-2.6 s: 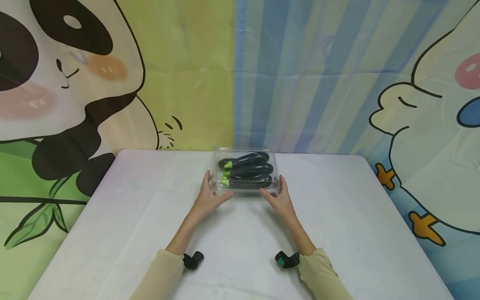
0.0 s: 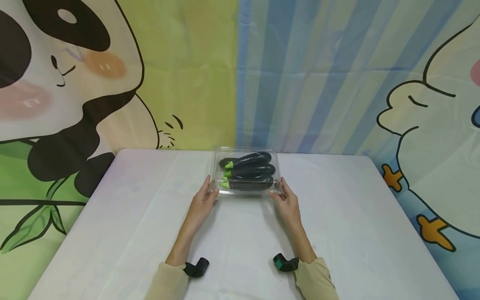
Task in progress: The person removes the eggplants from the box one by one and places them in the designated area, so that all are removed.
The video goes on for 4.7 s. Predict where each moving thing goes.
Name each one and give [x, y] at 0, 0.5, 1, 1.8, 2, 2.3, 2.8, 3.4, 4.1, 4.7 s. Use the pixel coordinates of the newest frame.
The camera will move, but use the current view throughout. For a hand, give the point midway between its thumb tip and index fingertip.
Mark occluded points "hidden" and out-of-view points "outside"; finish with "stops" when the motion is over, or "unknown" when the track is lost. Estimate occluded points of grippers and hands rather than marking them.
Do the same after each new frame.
clear plastic box lid: [246, 166] [245, 165] [245, 165] [245, 164] [245, 163] [245, 163] [245, 128] stops
left hand: [211, 183] [210, 182] [208, 182] [208, 182] [208, 182] [209, 182] [210, 182] [210, 176] [214, 162] [212, 162]
right hand: [275, 184] [276, 184] [279, 183] [279, 183] [279, 183] [278, 183] [278, 183] [277, 173] [274, 162] [273, 159]

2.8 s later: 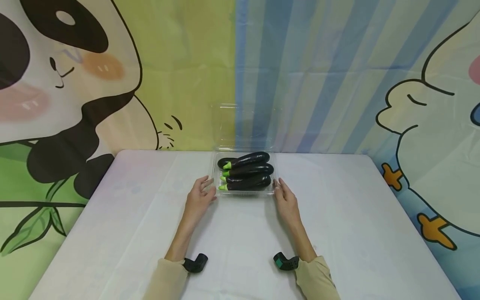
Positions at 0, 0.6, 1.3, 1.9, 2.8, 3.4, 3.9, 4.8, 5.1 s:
dark purple eggplant: [247, 184] [247, 184] [247, 184] [247, 184] [245, 184] [245, 186] [245, 185] [254, 166] [258, 168]
left hand: [210, 182] [209, 176] [213, 163] [211, 163] unknown
right hand: [277, 182] [277, 173] [273, 162] [272, 159] [242, 182] [240, 188] [239, 188] [252, 170] [254, 174]

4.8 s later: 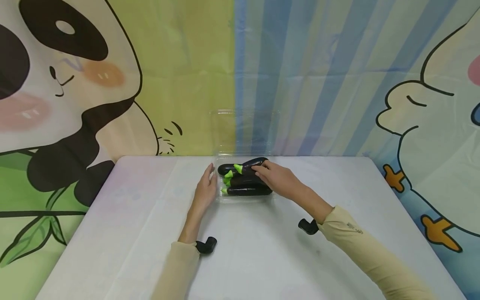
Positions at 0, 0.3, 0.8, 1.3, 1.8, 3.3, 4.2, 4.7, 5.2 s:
dark purple eggplant: [254, 170] [258, 172] [263, 169] [267, 168] [272, 164] [293, 166] [290, 171] stops
right hand: [253, 174] [254, 177] [259, 171] [263, 168] [268, 162] [287, 161] stops

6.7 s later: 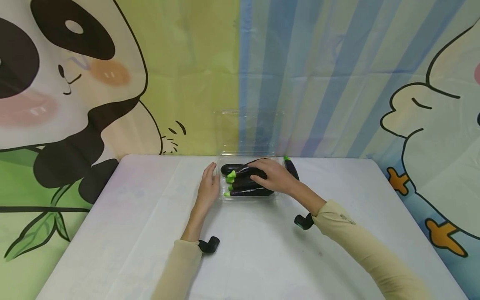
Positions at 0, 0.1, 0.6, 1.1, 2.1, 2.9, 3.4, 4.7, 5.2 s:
dark purple eggplant: [251, 184] [251, 184] [250, 183] [250, 183] [258, 178] [269, 172] [281, 165] [305, 162] [308, 169]
right hand: [248, 173] [246, 175] [242, 180] [244, 184] [257, 178] [268, 175] [280, 166] [304, 159] [308, 164]

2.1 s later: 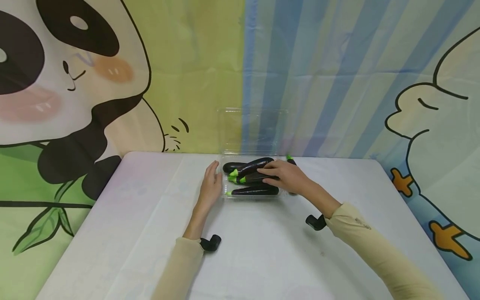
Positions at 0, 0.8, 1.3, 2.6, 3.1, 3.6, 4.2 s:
dark purple eggplant: [261, 178] [272, 171] [284, 165] [308, 162] [311, 169] [310, 173] [309, 174]
right hand: [260, 177] [271, 174] [283, 165] [308, 159] [311, 163] [310, 164] [307, 165]

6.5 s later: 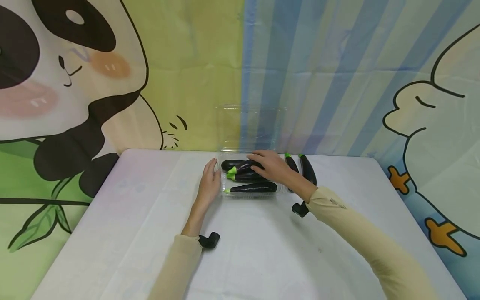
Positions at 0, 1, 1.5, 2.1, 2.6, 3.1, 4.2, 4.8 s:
dark purple eggplant: [252, 164] [252, 165] [252, 166] [259, 160] [274, 158] [279, 157] [321, 157] [326, 166]
right hand: [248, 163] [243, 165] [242, 168] [253, 161] [271, 158] [276, 156] [318, 153] [323, 157]

